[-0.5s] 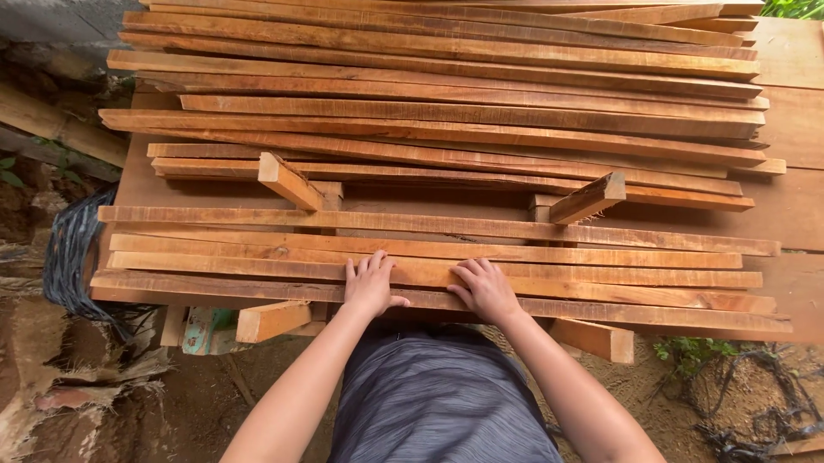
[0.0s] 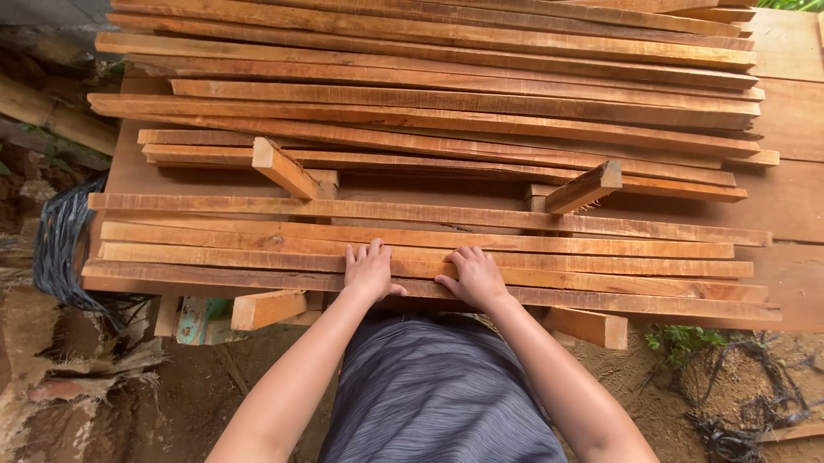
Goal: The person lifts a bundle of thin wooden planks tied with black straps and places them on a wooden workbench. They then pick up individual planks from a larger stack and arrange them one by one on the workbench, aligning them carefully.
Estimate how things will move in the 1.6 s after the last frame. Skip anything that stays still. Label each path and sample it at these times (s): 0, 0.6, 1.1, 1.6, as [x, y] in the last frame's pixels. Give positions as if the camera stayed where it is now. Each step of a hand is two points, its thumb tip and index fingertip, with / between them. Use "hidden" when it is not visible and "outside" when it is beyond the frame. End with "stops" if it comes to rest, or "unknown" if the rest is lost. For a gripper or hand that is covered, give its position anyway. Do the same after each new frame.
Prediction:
right hand: [437, 278]/[450, 259] [433, 281]/[443, 267] [427, 268]/[445, 239] [424, 260]/[447, 228]

